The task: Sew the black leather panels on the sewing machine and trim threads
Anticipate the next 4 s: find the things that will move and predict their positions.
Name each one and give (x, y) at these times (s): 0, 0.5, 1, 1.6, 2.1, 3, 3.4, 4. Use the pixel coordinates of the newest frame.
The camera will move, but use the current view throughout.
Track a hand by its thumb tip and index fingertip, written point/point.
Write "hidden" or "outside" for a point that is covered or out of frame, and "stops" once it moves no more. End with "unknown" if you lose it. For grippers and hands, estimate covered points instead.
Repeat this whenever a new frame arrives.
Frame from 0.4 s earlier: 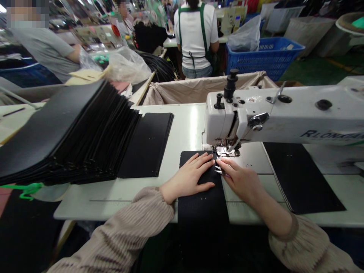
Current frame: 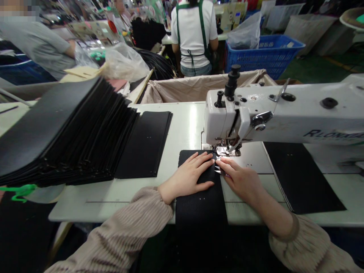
black leather panel: (201, 199) (201, 192) (201, 179) (199, 160) (198, 145) (198, 127) stops
left hand: (213, 185)/(216, 161) (211, 180)/(216, 166) (210, 179)/(216, 168) (207, 174)/(216, 167) (206, 172)/(215, 165) (207, 167)/(212, 154) (207, 166)/(211, 152) (208, 166)/(212, 150)

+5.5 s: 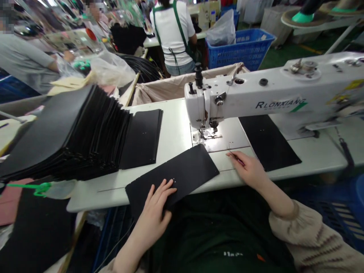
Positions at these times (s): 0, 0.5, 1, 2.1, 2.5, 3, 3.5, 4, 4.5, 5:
black leather panel: (172, 180) (185, 175) (185, 176) (198, 200) (198, 199) (203, 197) outside (12, 94) (52, 126) (52, 126)
black leather panel: (268, 139) (268, 139) (268, 139) (268, 139) (268, 139) (268, 139) (268, 139) (268, 139) (214, 188) (187, 187)
metal thread snips: (237, 159) (255, 184) (237, 183) (252, 171) (254, 170) (252, 165) (280, 169) (286, 167) (205, 208) (207, 153)
left hand: (166, 207)/(178, 190) (230, 184)/(229, 182) (230, 184)/(229, 185) (140, 198)/(144, 189) (144, 193)/(149, 183) (146, 188)/(151, 183) outside unknown
right hand: (232, 159)/(228, 155) (250, 186)/(250, 185) (238, 186)/(241, 190) (241, 176)/(239, 176) (246, 175)/(239, 172) (248, 172)/(243, 170) (269, 171)/(267, 165) (277, 167)/(272, 159) (201, 205)/(195, 204) (209, 154)/(200, 144)

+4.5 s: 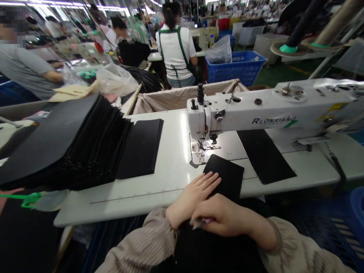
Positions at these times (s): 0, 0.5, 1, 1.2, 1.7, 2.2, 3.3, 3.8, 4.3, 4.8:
black leather panel: (213, 201) (185, 199) (191, 184) (191, 184) (193, 184) (193, 183) (190, 169) (188, 157) (187, 144) (185, 135)
metal thread snips: (204, 222) (206, 163) stops
left hand: (215, 199)/(221, 180) (187, 180)/(186, 173) (198, 168)/(202, 154) (199, 168)/(201, 152) (200, 168)/(202, 153) (199, 166)/(202, 152) (197, 165)/(201, 155) (196, 164)/(201, 156) stops
right hand: (200, 220)/(194, 218) (208, 165)/(199, 155) (209, 165)/(202, 155) stops

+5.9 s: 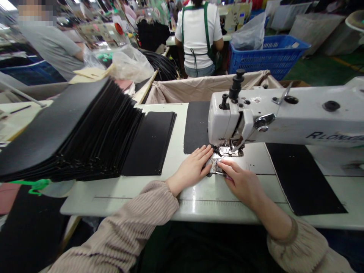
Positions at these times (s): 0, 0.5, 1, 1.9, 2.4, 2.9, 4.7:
black leather panel: (202, 126) (202, 127) (185, 159) (194, 190) (194, 190) (197, 190) (57, 120)
black leather panel: (303, 175) (303, 175) (303, 175) (303, 175) (303, 175) (303, 175) (306, 186)
metal thread snips: (222, 174) (226, 175) (233, 175) (285, 237) (261, 225) (274, 223) (282, 233)
left hand: (211, 165)/(215, 151) (212, 165)/(215, 151) (204, 179)/(196, 159) (257, 227)/(256, 224) (253, 237)/(251, 236) (156, 228)/(163, 216) (166, 190)/(176, 177)
right hand: (228, 176)/(219, 164) (227, 175)/(219, 163) (234, 177)/(225, 166) (278, 238)/(276, 232) (263, 232)/(265, 239) (263, 223)/(255, 215) (278, 235)/(268, 226)

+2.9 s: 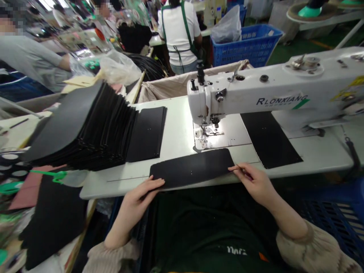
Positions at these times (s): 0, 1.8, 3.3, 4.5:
black leather panel: (192, 170) (66, 119) stops
black leather panel: (269, 137) (262, 141) (196, 169) (195, 165)
metal thread snips: (243, 171) (249, 176) (209, 148) (209, 148)
left hand: (158, 190)/(163, 183) (160, 157)/(166, 146) (203, 159)/(205, 139) (202, 154)/(204, 139)
right hand: (236, 173)/(232, 170) (246, 178)/(240, 175) (212, 148)/(205, 140) (212, 149)/(205, 139)

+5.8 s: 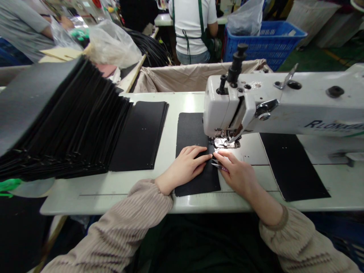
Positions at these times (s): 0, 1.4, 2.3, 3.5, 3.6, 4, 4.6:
black leather panel: (196, 149) (196, 117) (196, 118) (195, 192) (197, 194) (199, 196) (196, 194)
metal thread snips: (218, 165) (221, 166) (222, 165) (284, 211) (287, 217) (263, 225) (264, 218)
left hand: (204, 164)/(213, 156) (204, 156)/(209, 145) (205, 155)/(207, 141) (207, 217)/(212, 199) (228, 216)/(233, 198) (250, 220)/(250, 216) (215, 236)/(213, 218)
right hand: (222, 166)/(214, 154) (224, 166)/(215, 154) (223, 167)/(215, 154) (276, 208)/(265, 195) (277, 214)/(268, 202) (264, 231)/(262, 225) (253, 222)/(255, 212)

